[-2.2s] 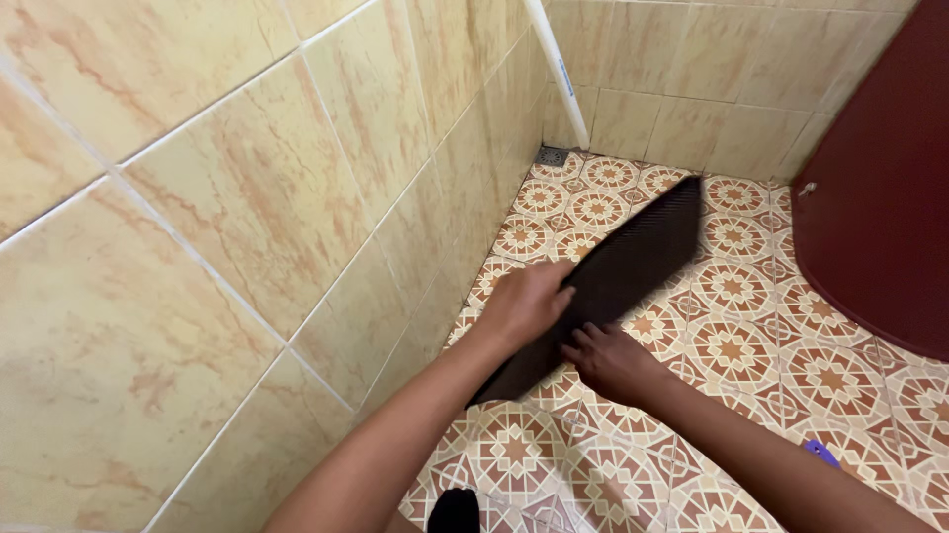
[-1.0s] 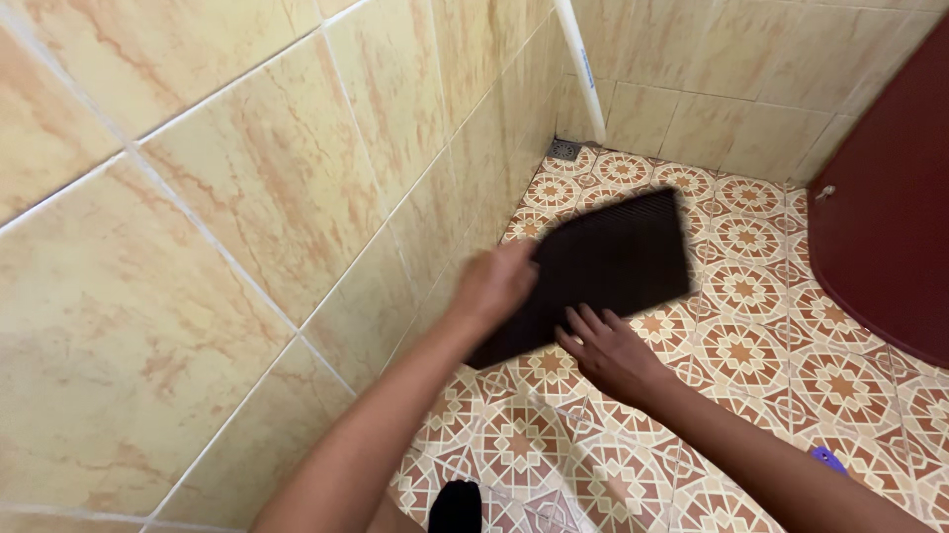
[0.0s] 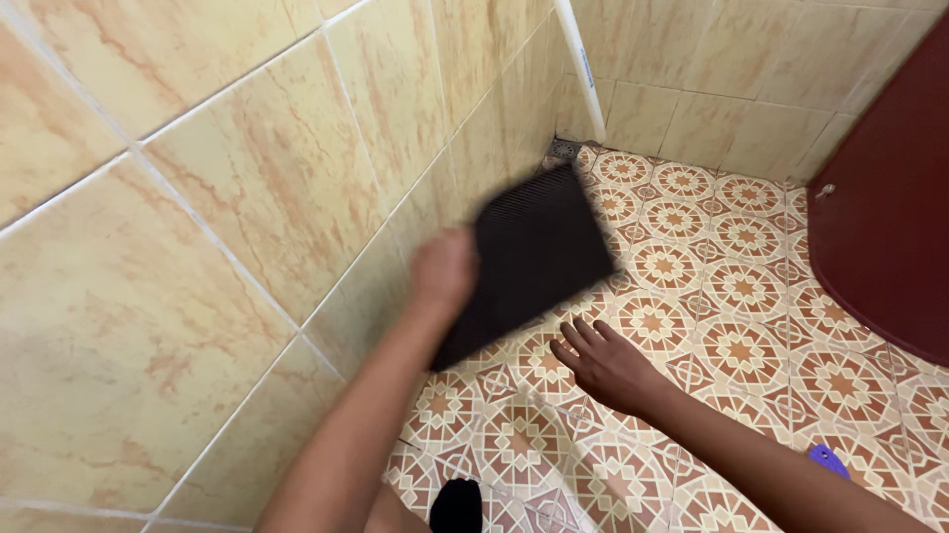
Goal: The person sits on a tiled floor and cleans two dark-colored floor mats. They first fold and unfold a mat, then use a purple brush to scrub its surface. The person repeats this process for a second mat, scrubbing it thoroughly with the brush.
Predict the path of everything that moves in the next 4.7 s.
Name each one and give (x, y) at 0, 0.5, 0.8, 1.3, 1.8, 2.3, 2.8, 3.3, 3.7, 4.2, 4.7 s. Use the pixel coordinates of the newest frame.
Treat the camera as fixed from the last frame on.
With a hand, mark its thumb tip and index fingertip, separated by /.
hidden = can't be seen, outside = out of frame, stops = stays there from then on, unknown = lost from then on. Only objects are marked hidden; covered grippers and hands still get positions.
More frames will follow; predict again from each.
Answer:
small dark folded floor mat: (522, 264) (538, 273) (676, 324) (876, 403) outside outside outside outside outside outside outside
left hand: (461, 249)/(460, 247) (510, 282)/(510, 280) (651, 308)/(638, 299) (830, 376)/(810, 362) (867, 364)/(857, 355) (941, 426)/(933, 422) outside outside outside outside outside
right hand: (576, 375)/(553, 339) (611, 373)/(597, 348) (686, 404)/(697, 369) (851, 471)/(878, 470) outside outside outside outside outside outside outside

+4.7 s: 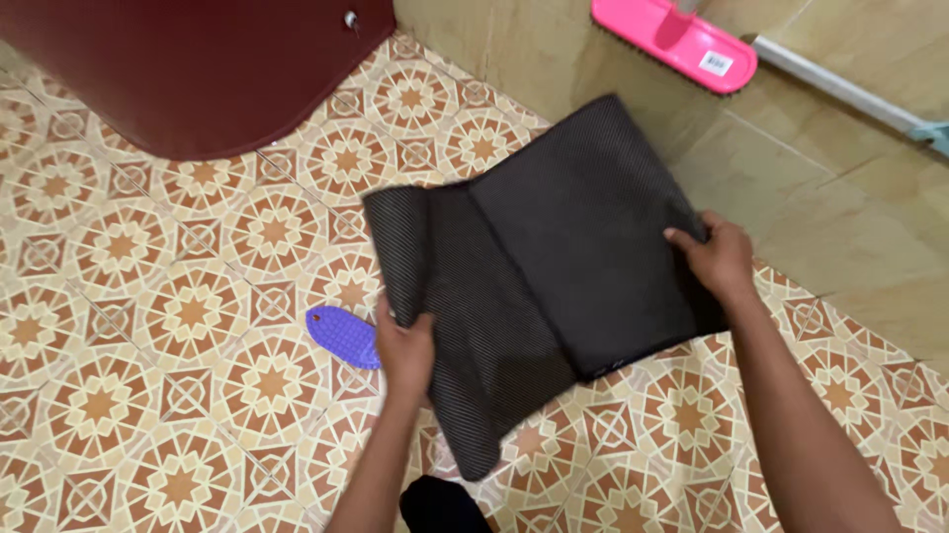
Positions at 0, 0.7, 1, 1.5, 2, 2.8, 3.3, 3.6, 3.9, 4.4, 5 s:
small dark folded floor mat: (601, 237) (659, 301) (479, 516) stops
long dark mat with navy pattern: (482, 318) (429, 282) (418, 292) outside hidden outside (181, 472) (181, 462) (119, 506) outside outside
left hand: (427, 313)/(397, 286) (361, 309)/(318, 288) (350, 305)/(302, 286) (192, 289)/(236, 263) outside (217, 412)/(195, 383) (360, 404)/(325, 357) (357, 389)/(325, 354) (287, 418)/(272, 380) outside outside
right hand: (669, 232)/(689, 223) (632, 364)/(620, 324) (520, 390)/(517, 311) (329, 241)/(227, 171) outside (453, 377)/(441, 348) (492, 349)/(474, 300) (367, 434)/(367, 375) (307, 407)/(309, 395) outside outside

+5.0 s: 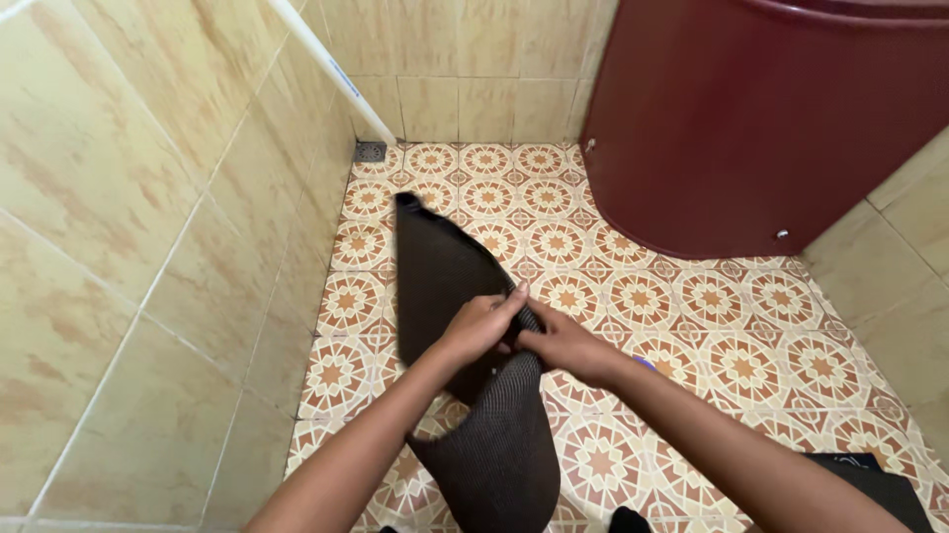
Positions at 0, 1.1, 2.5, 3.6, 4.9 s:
long dark mat with navy pattern: (474, 363) (455, 369) (466, 395) (469, 405) (503, 346)
left hand: (519, 292)/(514, 321) (485, 325)/(507, 323) (437, 286)/(447, 282) (462, 300)/(480, 296) (394, 337)/(420, 323)
right hand: (515, 339)/(510, 304) (481, 318)/(489, 282) (517, 310)/(513, 310) (513, 327)/(518, 318) (575, 261)/(572, 253)

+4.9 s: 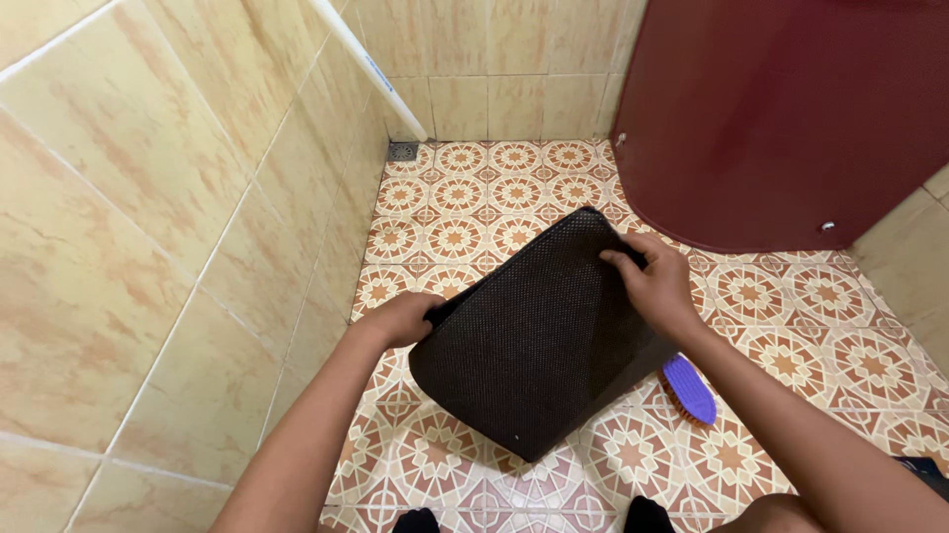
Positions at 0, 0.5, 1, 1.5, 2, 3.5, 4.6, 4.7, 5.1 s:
long dark mat with navy pattern: (534, 338) (547, 317) (559, 321) (535, 318) (535, 313) (548, 316) (548, 361) (546, 359) (549, 351)
left hand: (426, 327)/(450, 314) (393, 315)/(407, 302) (465, 294)/(473, 255) (460, 287)/(448, 264) (478, 265)/(463, 236) (469, 304)/(437, 279) (516, 315)/(513, 283) (513, 307)/(508, 277) (484, 300)/(462, 273)
right hand: (609, 253)/(606, 246) (639, 236)/(643, 228) (611, 247)/(611, 240) (608, 248)/(596, 246) (602, 245)/(585, 243) (640, 233)/(628, 232) (552, 302)/(557, 285) (556, 295)/(557, 282) (565, 288)/(571, 274)

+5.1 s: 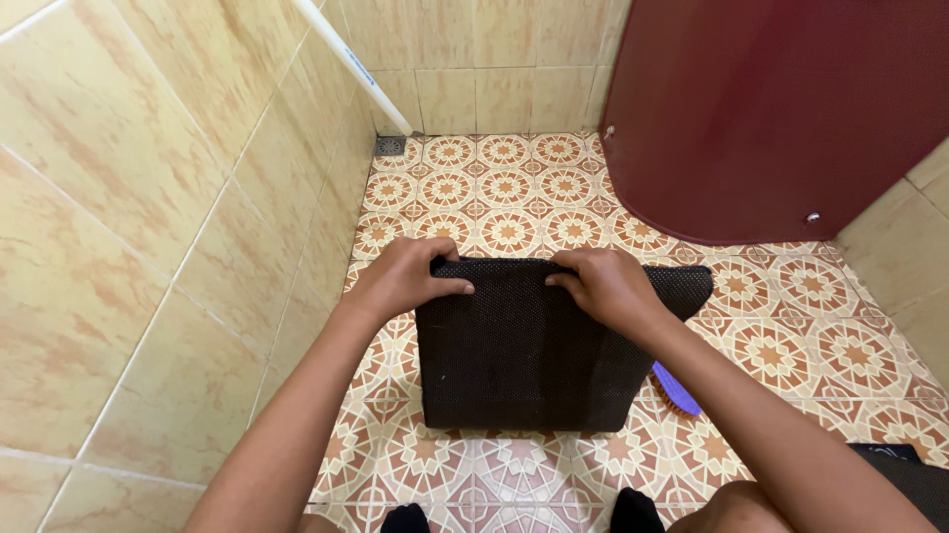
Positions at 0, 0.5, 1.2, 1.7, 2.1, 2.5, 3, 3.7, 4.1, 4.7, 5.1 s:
long dark mat with navy pattern: (534, 343) (539, 340) (504, 336) (471, 304) (518, 326) (577, 357) (498, 352) (487, 315) (475, 321) (473, 322) (434, 309)
left hand: (468, 292)/(447, 266) (456, 282)/(454, 244) (465, 282)/(472, 267) (384, 257)/(390, 242) (426, 259)/(388, 186) (507, 327)/(512, 284) (443, 300)/(437, 295) (462, 256)/(459, 263) (457, 246)/(458, 253) (476, 253)/(472, 248) (489, 280)/(456, 280)
right hand: (550, 280)/(556, 267) (559, 277)/(563, 265) (577, 276)/(592, 189) (562, 320)/(563, 304) (559, 287)/(557, 282) (535, 311)/(532, 308) (589, 332)/(588, 310) (500, 325)/(505, 324) (468, 325)/(484, 312) (477, 311)/(489, 294) (452, 307)/(453, 302)

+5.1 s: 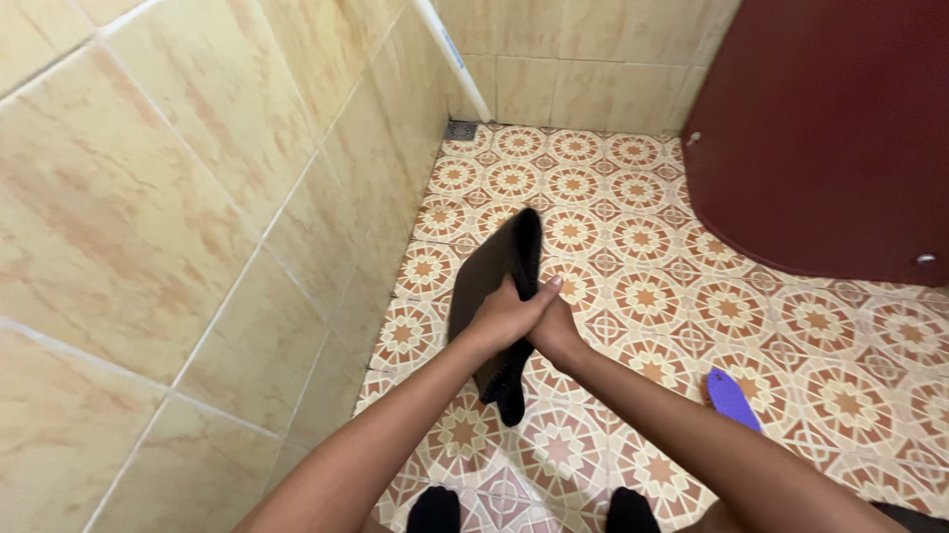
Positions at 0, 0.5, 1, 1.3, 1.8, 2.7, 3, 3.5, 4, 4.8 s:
long dark mat with navy pattern: (497, 303) (457, 301) (519, 265) (308, 226) (467, 259) (400, 276) (347, 258) (413, 265) (317, 244) (350, 269)
left hand: (558, 282)/(521, 278) (436, 269)/(424, 254) (462, 221)/(438, 231) (283, 205)/(267, 204) (435, 226)/(418, 232) (378, 239)/(368, 236) (272, 225)/(274, 226) (387, 234)/(381, 226) (262, 225)/(262, 224) (292, 235)/(291, 234)
right hand: (515, 304)/(515, 299) (448, 361)/(431, 315) (471, 431)/(465, 405) (498, 405)/(495, 382) (491, 409)/(487, 386) (438, 294)/(441, 239) (441, 293)/(444, 239) (461, 291)/(466, 235) (471, 296)/(476, 241) (473, 294)/(480, 238)

